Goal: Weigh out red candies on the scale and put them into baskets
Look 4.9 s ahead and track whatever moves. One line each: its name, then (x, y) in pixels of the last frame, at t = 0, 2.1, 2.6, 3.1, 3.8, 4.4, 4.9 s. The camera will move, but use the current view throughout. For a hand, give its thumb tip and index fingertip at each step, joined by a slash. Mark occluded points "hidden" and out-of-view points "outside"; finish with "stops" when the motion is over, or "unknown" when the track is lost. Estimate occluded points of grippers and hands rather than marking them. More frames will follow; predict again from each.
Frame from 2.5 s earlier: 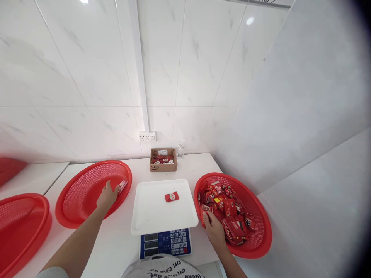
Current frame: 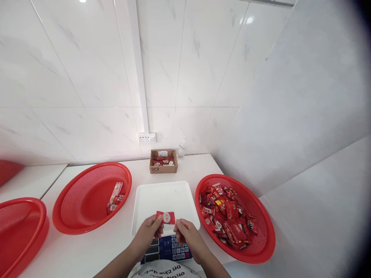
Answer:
dark red candy packet with white label: hidden hidden hidden hidden (187, 209) (185, 203) (182, 219)
handful of red candies: hidden hidden hidden (219, 192) (190, 190) (191, 189) (194, 189)
left hand: (163, 212)/(163, 225) (168, 226)/(166, 224) (168, 225)/(166, 222) (169, 230)/(167, 226) (167, 227)/(171, 215) (166, 232)/(169, 226) (169, 234)/(172, 220)
right hand: (176, 217)/(175, 229) (218, 207)/(216, 201) (233, 200)/(238, 200) (215, 192)/(217, 188) (184, 190)/(187, 190) (185, 187)/(189, 188) (189, 188)/(192, 187)

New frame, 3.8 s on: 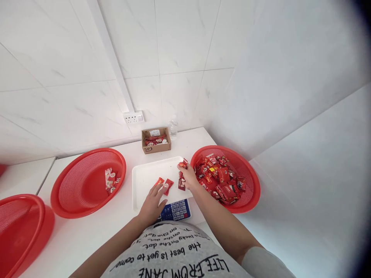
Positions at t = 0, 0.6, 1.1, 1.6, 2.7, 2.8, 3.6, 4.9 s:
small orange-red candy: (159, 182) (159, 182) (159, 182) hidden (157, 182) (157, 182) (149, 183) hidden
small orange-red candy: hidden hidden hidden hidden (171, 195) (161, 187) stops
red candy with white round logo: (168, 186) (167, 189) (167, 188) hidden hidden hidden (153, 193) (153, 193)
dark red candy packet with white label: (182, 181) (180, 177) (178, 191) (171, 183) (149, 173) stops
narrow red and white candy: hidden hidden hidden hidden hidden hidden (180, 190) (163, 177)
handful of red candies: (184, 164) (185, 164) (187, 163) (203, 185) hidden hidden hidden hidden
left hand: (165, 200)/(168, 189) (165, 204)/(167, 198) (168, 205)/(169, 193) (170, 186)/(169, 177) (171, 203)/(173, 192) (166, 201)/(167, 188) (151, 185)/(153, 182) (155, 175)/(153, 168)
right hand: (177, 166)/(180, 166) (179, 163)/(183, 164) (182, 163)/(186, 162) (202, 178)/(202, 179) (203, 180)/(203, 183) (203, 179)/(204, 180) (187, 189)/(185, 181) (204, 189)/(205, 182)

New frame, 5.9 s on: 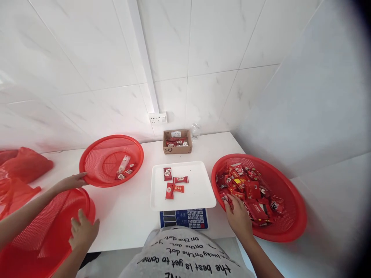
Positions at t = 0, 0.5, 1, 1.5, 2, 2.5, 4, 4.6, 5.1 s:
red plastic basket: (98, 199) (105, 195) (127, 166) stops
small orange-red candy: (179, 188) (179, 188) (179, 188) (179, 188) (179, 188) (182, 191) hidden (133, 168) (133, 168)
red candy with white round logo: (169, 191) (169, 191) (169, 194) (150, 184) (140, 178) stops
dark red candy packet with white label: (168, 174) (168, 174) (168, 174) (168, 174) (168, 174) (175, 180) hidden (126, 165) (126, 165)
narrow red and white candy: (181, 179) (181, 179) (181, 179) (179, 179) (189, 182) (187, 182) hidden (136, 162) (136, 162)

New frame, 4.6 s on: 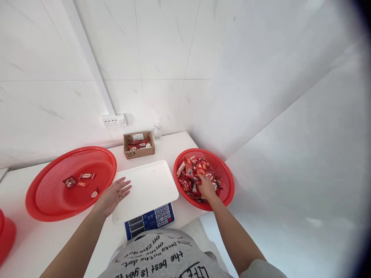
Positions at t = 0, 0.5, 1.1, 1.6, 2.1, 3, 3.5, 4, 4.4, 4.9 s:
large red packet with yellow characters: hidden hidden (156, 194) (139, 189) (137, 184) (138, 185) (138, 185) (141, 183) (139, 184) (138, 186)
left hand: (124, 182)/(125, 178) (127, 190)/(128, 185) (151, 191)/(152, 192) (136, 190)/(133, 185) (142, 196)/(142, 186) unknown
right hand: (199, 183)/(196, 175) (209, 168)/(210, 165) (155, 185)/(153, 184) (159, 187)/(162, 173) (165, 191)/(164, 177) (191, 180)/(191, 171) (192, 177)/(191, 173) unknown

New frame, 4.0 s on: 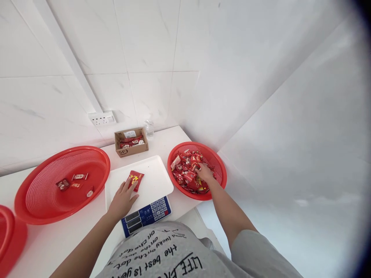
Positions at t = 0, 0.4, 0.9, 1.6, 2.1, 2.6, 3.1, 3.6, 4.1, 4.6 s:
large red packet with yellow characters: (135, 180) (133, 181) (132, 183) (127, 184) stops
dark red candy packet with white picture: hidden hidden hidden hidden hidden hidden hidden (165, 181) (149, 186) (149, 186)
left hand: (136, 194)/(136, 183) (134, 193)/(134, 183) (135, 194)/(133, 184) (140, 199)/(146, 190) (140, 199)/(146, 191) (140, 199)/(146, 191) (141, 199)/(146, 191) (141, 199)/(141, 182) (143, 200)/(142, 183) (145, 192)/(144, 179)

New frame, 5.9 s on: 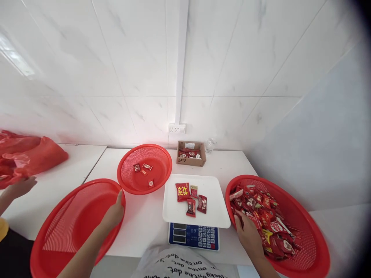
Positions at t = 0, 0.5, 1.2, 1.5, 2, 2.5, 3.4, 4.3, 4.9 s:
red plastic basket: (78, 228) (102, 230) (102, 230) (102, 230) (102, 230) (136, 170) (146, 164) stops
red plastic basket: (145, 168) (143, 165) (123, 165) (107, 165) (98, 167) (87, 169) stops
large red packet with yellow characters: (183, 192) (183, 192) (183, 192) (183, 192) (183, 192) (183, 192) (183, 188) (184, 198) (158, 165)
red candy with black label: (191, 207) (191, 207) (191, 207) (191, 207) (191, 207) (191, 207) (191, 205) (178, 185) (152, 162)
left hand: (121, 205)/(121, 192) (127, 191)/(130, 181) (112, 191)/(114, 183) (104, 191)/(102, 186) unknown

